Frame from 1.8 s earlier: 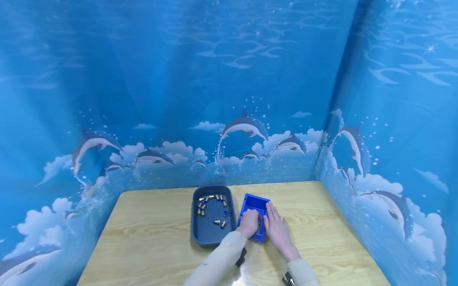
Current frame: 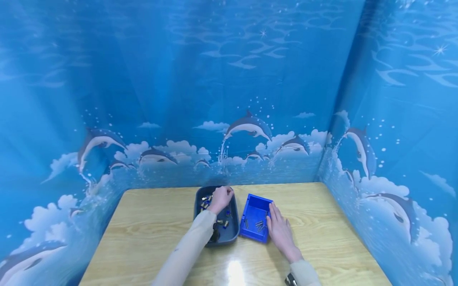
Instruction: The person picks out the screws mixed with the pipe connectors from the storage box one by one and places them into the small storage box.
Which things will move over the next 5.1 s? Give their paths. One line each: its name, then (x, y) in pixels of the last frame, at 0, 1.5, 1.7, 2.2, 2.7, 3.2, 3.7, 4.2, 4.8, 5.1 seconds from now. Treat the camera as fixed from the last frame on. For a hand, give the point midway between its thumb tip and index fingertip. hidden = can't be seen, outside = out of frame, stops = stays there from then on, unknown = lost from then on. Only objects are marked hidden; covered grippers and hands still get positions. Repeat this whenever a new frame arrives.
thin metal screw: hidden hidden hidden (225, 209) (228, 204) (242, 201) (255, 206) (260, 216) hidden hidden
left hand: (232, 193) (223, 212) (223, 213) (225, 209) (228, 204) (241, 201) (256, 207) (258, 217) stops

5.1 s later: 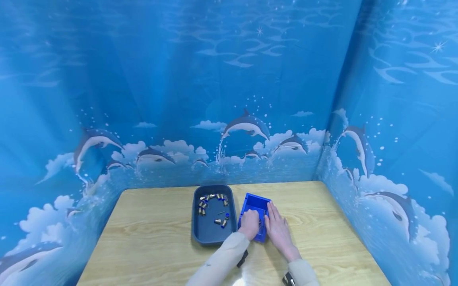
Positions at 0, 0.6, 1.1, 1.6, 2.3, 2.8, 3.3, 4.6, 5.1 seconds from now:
thin metal screw: (221, 212) (221, 212) hidden hidden hidden (220, 211) (221, 208) (238, 202) (253, 207)
left hand: (255, 219) (256, 204) (234, 194) (219, 206) (219, 206) (219, 213) (220, 208) (238, 199) (252, 205)

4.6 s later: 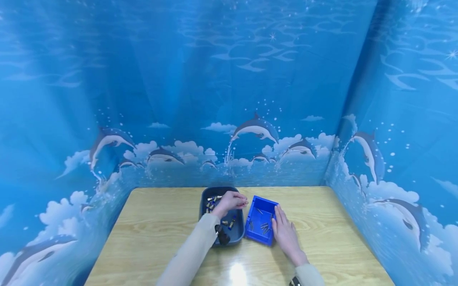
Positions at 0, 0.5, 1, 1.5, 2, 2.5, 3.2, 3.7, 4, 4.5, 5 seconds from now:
thin metal screw: (246, 203) (260, 209) (266, 217) hidden hidden hidden hidden hidden hidden hidden hidden
left hand: (246, 201) (260, 207) (266, 217) (263, 219) (264, 220) (269, 215) (249, 196) (223, 196) (218, 199) stops

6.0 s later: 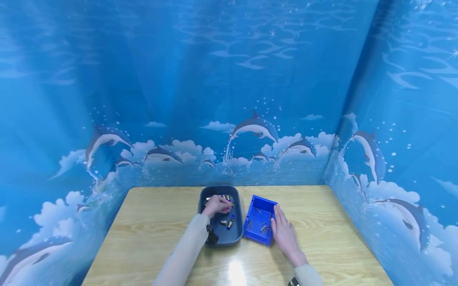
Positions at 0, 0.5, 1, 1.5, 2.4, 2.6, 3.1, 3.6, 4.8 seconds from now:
thin metal screw: (231, 207) (237, 206) (250, 202) (261, 209) hidden hidden hidden hidden hidden
left hand: (230, 206) (236, 204) (249, 201) (261, 210) (262, 222) (262, 221) (266, 210) (251, 198) (231, 199)

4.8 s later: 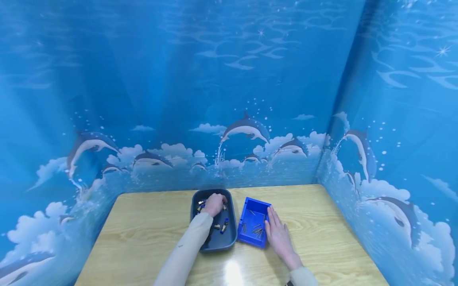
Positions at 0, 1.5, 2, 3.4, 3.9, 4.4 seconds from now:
thin metal screw: hidden hidden (225, 207) (255, 211) (260, 220) hidden
left hand: (224, 202) (220, 208) (225, 206) (255, 212) (259, 222) (257, 226)

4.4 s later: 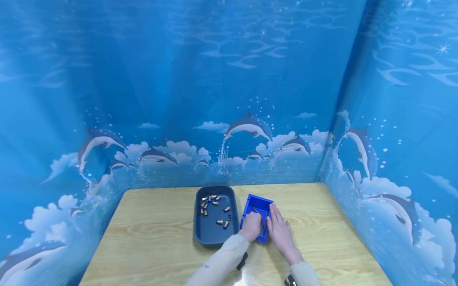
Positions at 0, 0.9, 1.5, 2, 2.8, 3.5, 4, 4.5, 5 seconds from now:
thin metal screw: (220, 211) (220, 211) hidden hidden hidden (225, 207) (235, 201) (253, 205) (261, 212)
left hand: (259, 222) (258, 208) (231, 197) (217, 205) (219, 208) (225, 206) (234, 200) (253, 203) (262, 214)

